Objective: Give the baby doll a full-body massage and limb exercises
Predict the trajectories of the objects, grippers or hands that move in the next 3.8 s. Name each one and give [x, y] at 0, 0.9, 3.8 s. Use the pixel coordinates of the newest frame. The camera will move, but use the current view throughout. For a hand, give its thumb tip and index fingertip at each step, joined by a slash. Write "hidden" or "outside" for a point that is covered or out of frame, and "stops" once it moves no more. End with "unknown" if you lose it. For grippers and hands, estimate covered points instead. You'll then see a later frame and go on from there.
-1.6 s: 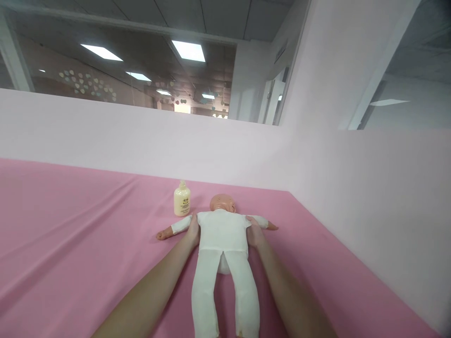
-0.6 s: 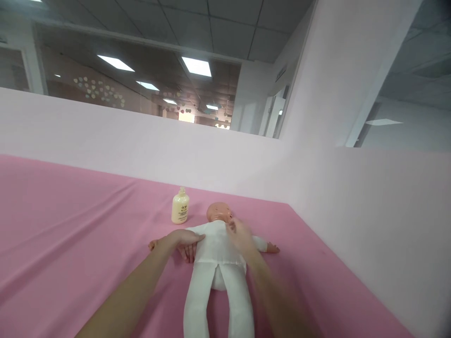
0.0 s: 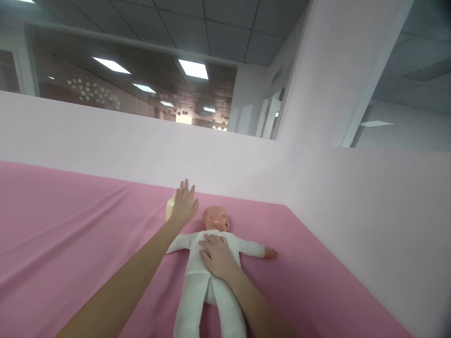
left hand: [198, 198]/[195, 186] [214, 217]/[217, 207] [208, 213]/[211, 206]
right hand: [201, 250]/[197, 242] [215, 216]/[216, 206] [226, 214]/[224, 206]

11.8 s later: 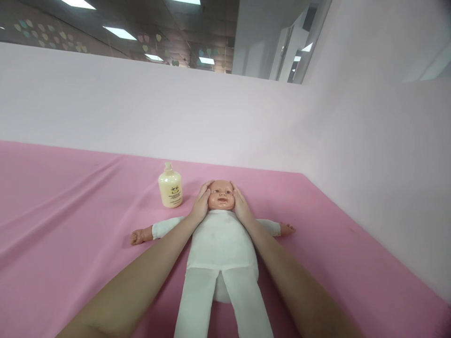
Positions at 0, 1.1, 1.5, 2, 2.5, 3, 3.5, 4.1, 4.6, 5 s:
left hand: [212, 188]/[215, 181] [216, 191]/[214, 182] [221, 194]/[215, 182] [215, 189]/[215, 182] [209, 187]/[213, 183] stops

